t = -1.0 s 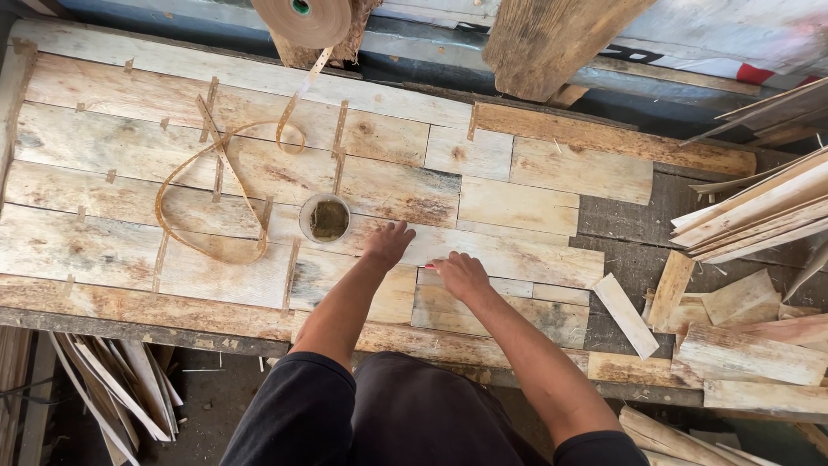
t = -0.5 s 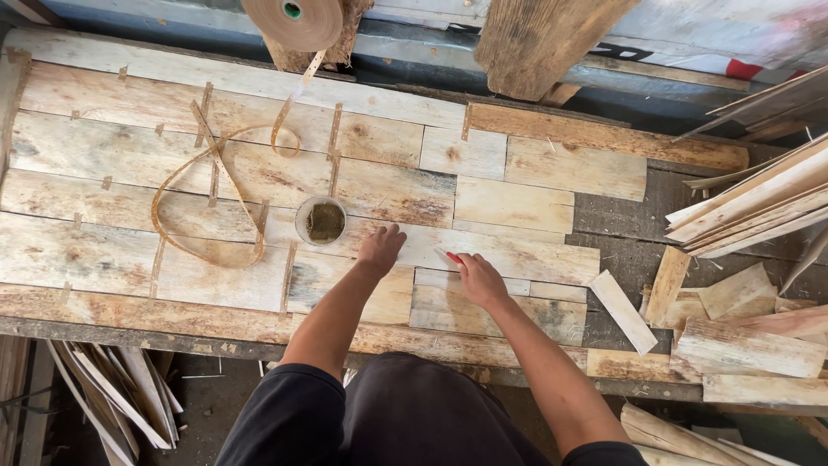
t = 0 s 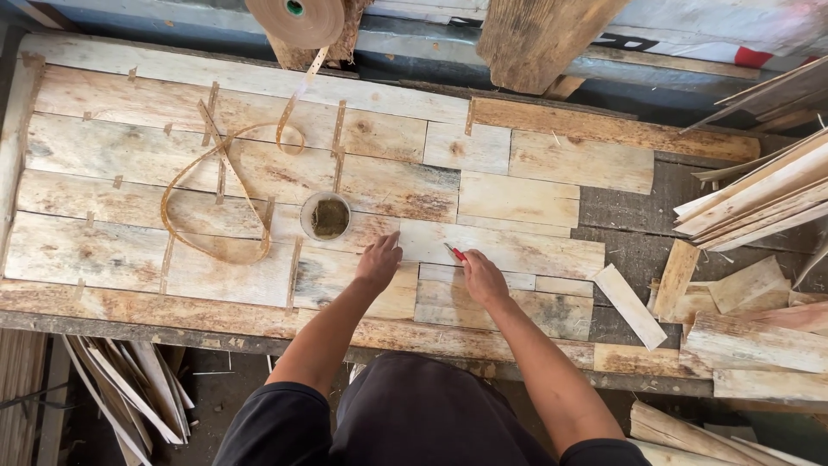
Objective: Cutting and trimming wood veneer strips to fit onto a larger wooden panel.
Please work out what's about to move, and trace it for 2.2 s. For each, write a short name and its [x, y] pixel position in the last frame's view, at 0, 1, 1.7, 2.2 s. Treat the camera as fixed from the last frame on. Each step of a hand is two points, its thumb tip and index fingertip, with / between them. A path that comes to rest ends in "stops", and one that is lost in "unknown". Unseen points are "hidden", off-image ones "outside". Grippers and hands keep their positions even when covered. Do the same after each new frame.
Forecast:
left hand: [399, 268]/[397, 257] [398, 256]/[409, 244] [412, 269]/[410, 257] [400, 265]/[399, 259]

